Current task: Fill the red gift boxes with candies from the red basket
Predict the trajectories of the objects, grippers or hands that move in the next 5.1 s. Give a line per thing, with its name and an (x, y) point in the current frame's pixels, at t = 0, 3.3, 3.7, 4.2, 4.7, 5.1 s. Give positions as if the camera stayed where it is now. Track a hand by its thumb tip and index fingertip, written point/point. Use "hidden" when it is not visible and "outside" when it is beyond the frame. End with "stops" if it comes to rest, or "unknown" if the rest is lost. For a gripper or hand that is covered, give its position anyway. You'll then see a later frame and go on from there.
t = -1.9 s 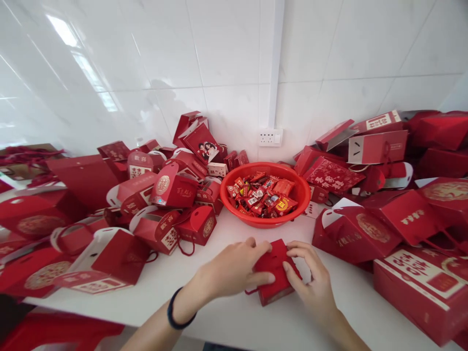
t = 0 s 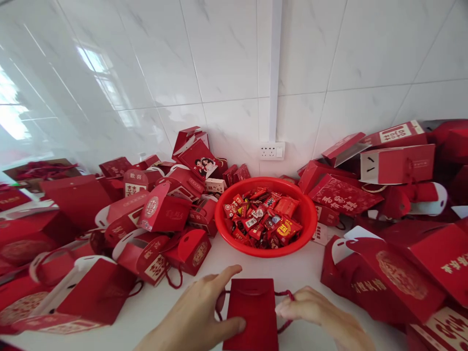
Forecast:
small red gift box with cord handles: (252, 314) (148, 154) (152, 156) (156, 159) (161, 162) (161, 162)
left hand: (233, 320)/(239, 270) (131, 126)/(134, 120) unknown

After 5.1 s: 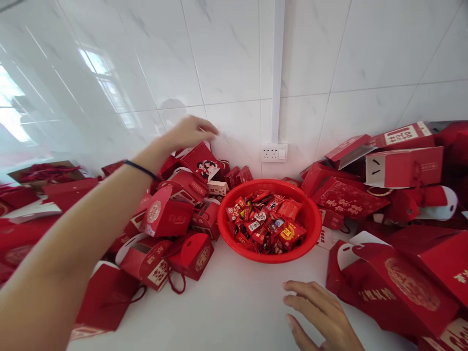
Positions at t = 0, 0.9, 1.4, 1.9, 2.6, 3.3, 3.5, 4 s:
left hand: (211, 140)/(215, 141) (263, 223)/(269, 210) (261, 232)/(262, 216) (261, 232)/(264, 213) (259, 213)/(258, 216) (263, 193)/(261, 193) (259, 195)/(260, 197) (263, 203)/(268, 201)
right hand: (297, 307)/(286, 305) (296, 308)/(284, 309) (295, 309)/(283, 308) (293, 308)/(282, 308) (292, 306)/(283, 310) stops

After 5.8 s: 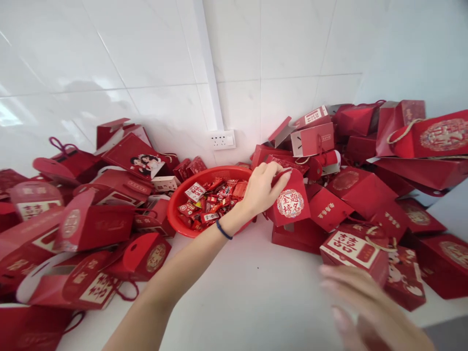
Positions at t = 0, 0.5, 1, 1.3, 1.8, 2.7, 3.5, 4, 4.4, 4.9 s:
red double-happiness gift box with white interior: (352, 257) (356, 266) (391, 286) (357, 279) (311, 293) (244, 280) (227, 295) (220, 277) stops
left hand: (285, 171)/(278, 178) (290, 197)/(289, 178) (312, 251)/(316, 242) (344, 293)/(331, 238) (295, 323)/(305, 241) (232, 268)/(230, 275) (196, 281)/(209, 251) (188, 225)/(191, 229) (214, 232)/(219, 220) (209, 227)/(217, 210)
right hand: (333, 302)/(323, 284) (345, 264)/(390, 235) (415, 312)/(432, 256) (374, 325)/(373, 250) (411, 282)/(340, 255) (243, 294)/(237, 275) (246, 316)/(229, 249) (238, 218)/(236, 209) (225, 225)/(212, 207) (229, 227)/(216, 205)

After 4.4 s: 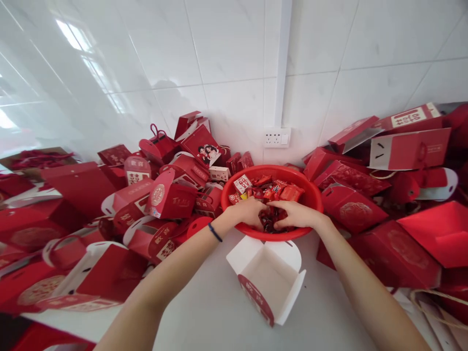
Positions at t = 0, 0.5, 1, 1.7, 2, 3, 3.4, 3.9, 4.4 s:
red candy packets with white edges: hidden hidden hidden (278, 197) (284, 191) (289, 187) (296, 183) (295, 183) (302, 188)
left hand: (261, 229)/(266, 217) (255, 221)/(262, 206) (264, 220)/(265, 212) (273, 195)/(273, 190) (263, 194)/(261, 197) (264, 214)/(265, 202) (269, 201)/(268, 195) (282, 184)/(280, 173) (264, 186)/(269, 187)
right hand: (275, 225)/(262, 203) (278, 228)/(263, 201) (280, 222)/(263, 201) (273, 201)/(271, 196) (279, 193)/(278, 186) (283, 184)/(283, 181) (289, 179)/(289, 178) (286, 184)/(286, 178) (290, 181)/(294, 180)

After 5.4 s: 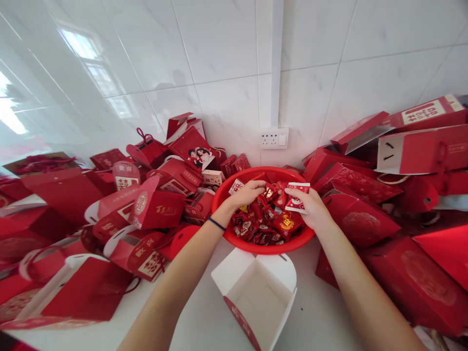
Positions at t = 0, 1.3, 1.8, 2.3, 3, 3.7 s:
left hand: (265, 189)/(270, 192) (267, 217)/(273, 212) (254, 196)/(258, 192) (266, 218)/(270, 206) (264, 207)/(265, 207) (262, 211)/(259, 210)
right hand: (280, 190)/(284, 189) (287, 187)/(293, 181) stops

